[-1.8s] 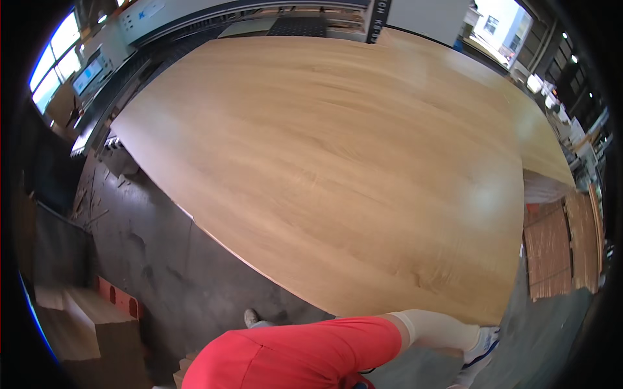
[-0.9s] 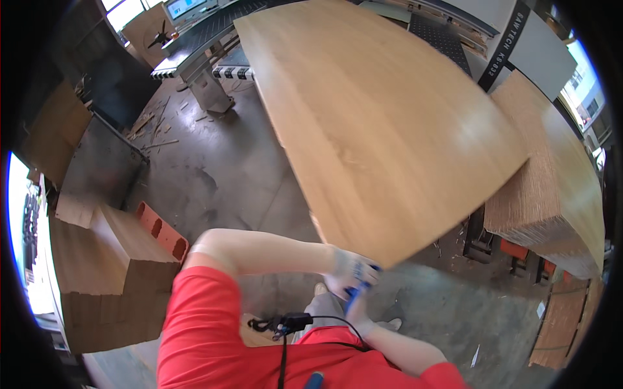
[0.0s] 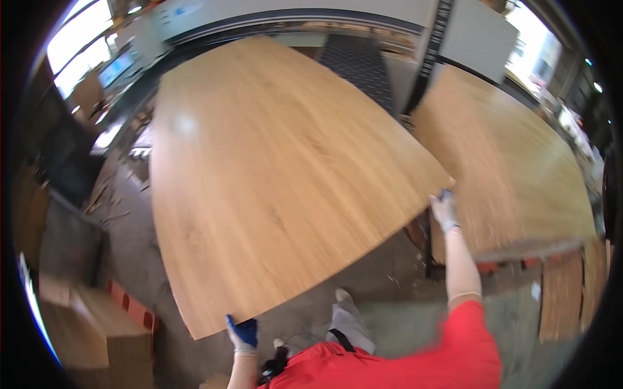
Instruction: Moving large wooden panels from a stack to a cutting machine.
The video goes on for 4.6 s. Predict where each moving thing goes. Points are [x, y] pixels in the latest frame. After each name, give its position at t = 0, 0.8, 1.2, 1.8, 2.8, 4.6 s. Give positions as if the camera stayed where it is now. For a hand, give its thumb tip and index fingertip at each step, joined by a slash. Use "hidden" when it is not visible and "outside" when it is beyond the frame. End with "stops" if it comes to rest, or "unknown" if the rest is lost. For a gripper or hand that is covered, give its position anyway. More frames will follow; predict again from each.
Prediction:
large light oak wood panel: [271, 144] [179, 145] [135, 166] [141, 151] [129, 119] hidden
left hand: [225, 317]/[236, 308] [168, 304]/[173, 296] [204, 295]/[214, 286] [156, 310]/[162, 307] [132, 212]/[136, 214] [296, 208]/[300, 213]
right hand: [433, 196]/[441, 190] [410, 207]/[419, 214] [261, 292]/[266, 290] [184, 194]/[188, 181] [164, 131]/[170, 120] [330, 283]/[335, 284]

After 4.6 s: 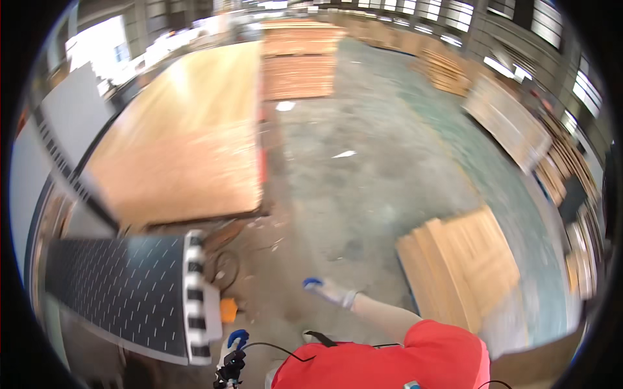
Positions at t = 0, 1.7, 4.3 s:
large light oak wood panel: [200, 92] [230, 65] [227, 69]
left hand: [241, 337]/[245, 333] [261, 119]/[260, 114] [264, 171]/[259, 169]
right hand: [308, 287]/[307, 284] [268, 63]/[268, 63] [282, 124]/[273, 129]

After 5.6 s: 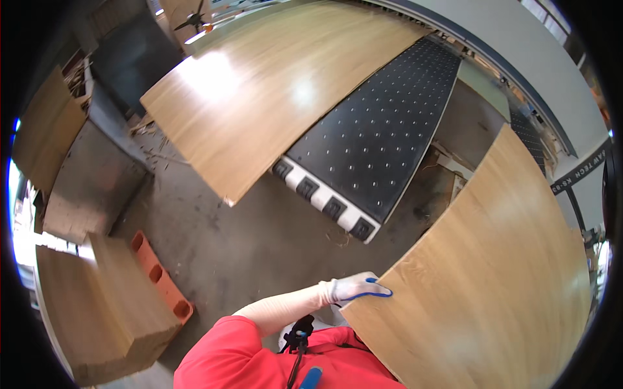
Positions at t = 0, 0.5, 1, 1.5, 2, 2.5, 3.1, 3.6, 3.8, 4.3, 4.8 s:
large light oak wood panel: [511, 292] [397, 167] [477, 316] [485, 368] [490, 359] outside [475, 383] [469, 309] [447, 303] [474, 370] [510, 219]
left hand: [388, 291]/[381, 302] [257, 129]/[272, 126] [301, 155]/[305, 150] [382, 297]/[394, 279] [395, 307]/[395, 286] [379, 333]/[374, 321] outside [347, 322]/[362, 321] [297, 363]/[300, 369] [355, 363]/[363, 349] [359, 349]/[367, 333]
right hand: outside outside [284, 329]/[286, 332] outside outside unknown

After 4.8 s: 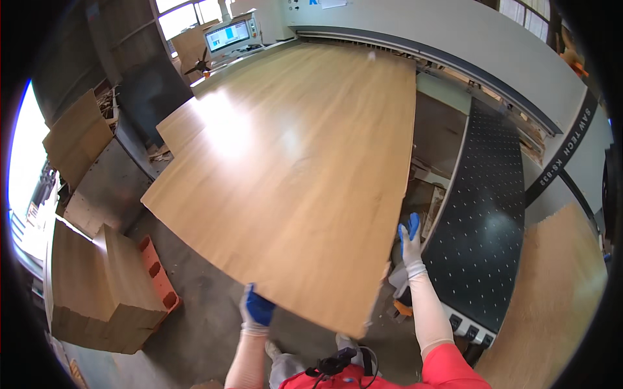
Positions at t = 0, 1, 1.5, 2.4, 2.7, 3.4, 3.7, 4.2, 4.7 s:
large light oak wood panel: [307, 136] [256, 75] [246, 73] [345, 63] hidden hidden hidden hidden hidden
left hand: [249, 285]/[261, 275] [195, 206]/[185, 209] [184, 181]/[176, 183] [357, 274]/[355, 282] [445, 367]/[445, 368] unknown
right hand: [403, 226]/[414, 214] [296, 131]/[310, 121] [276, 116]/[287, 107] [413, 381]/[427, 379] outside outside outside [529, 384]/[527, 375] unknown

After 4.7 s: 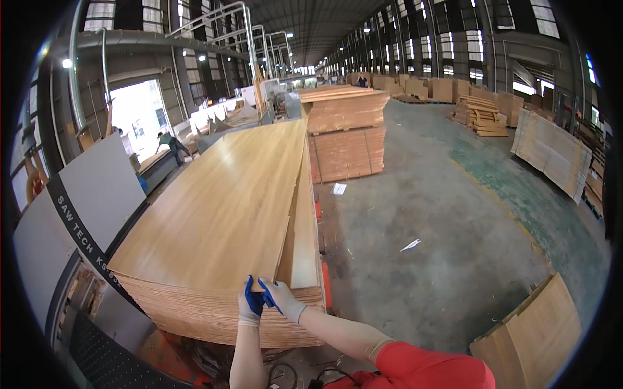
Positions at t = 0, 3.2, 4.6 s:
large light oak wood panel: [234, 185] outside [407, 313]

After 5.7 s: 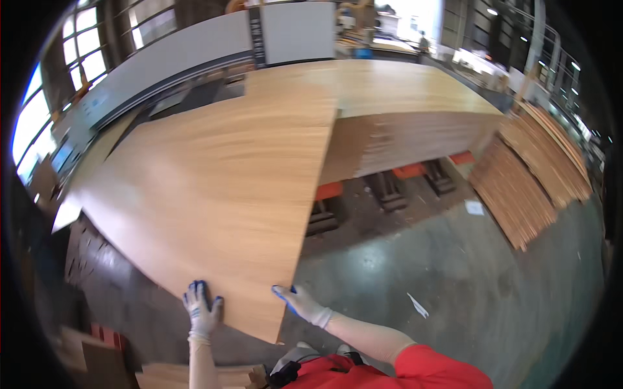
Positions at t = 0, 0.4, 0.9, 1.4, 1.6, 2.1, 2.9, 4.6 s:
large light oak wood panel: [209, 170] [178, 195] [202, 171] [156, 199] [126, 189] [115, 179] [116, 187] [81, 190]
left hand: [218, 300]/[199, 282] [286, 329]/[261, 307] [262, 334]/[258, 330] [181, 314]/[180, 312] [134, 285]/[133, 286] [138, 255]/[143, 256] [127, 239]/[129, 237] [86, 272]/[88, 274]
right hand: [276, 289]/[273, 290] [332, 226]/[328, 223] [318, 170]/[312, 164] [254, 176]/[249, 168] [187, 184]/[187, 181] [173, 174]/[177, 172] [203, 133]/[210, 129] [96, 198]/[97, 195]

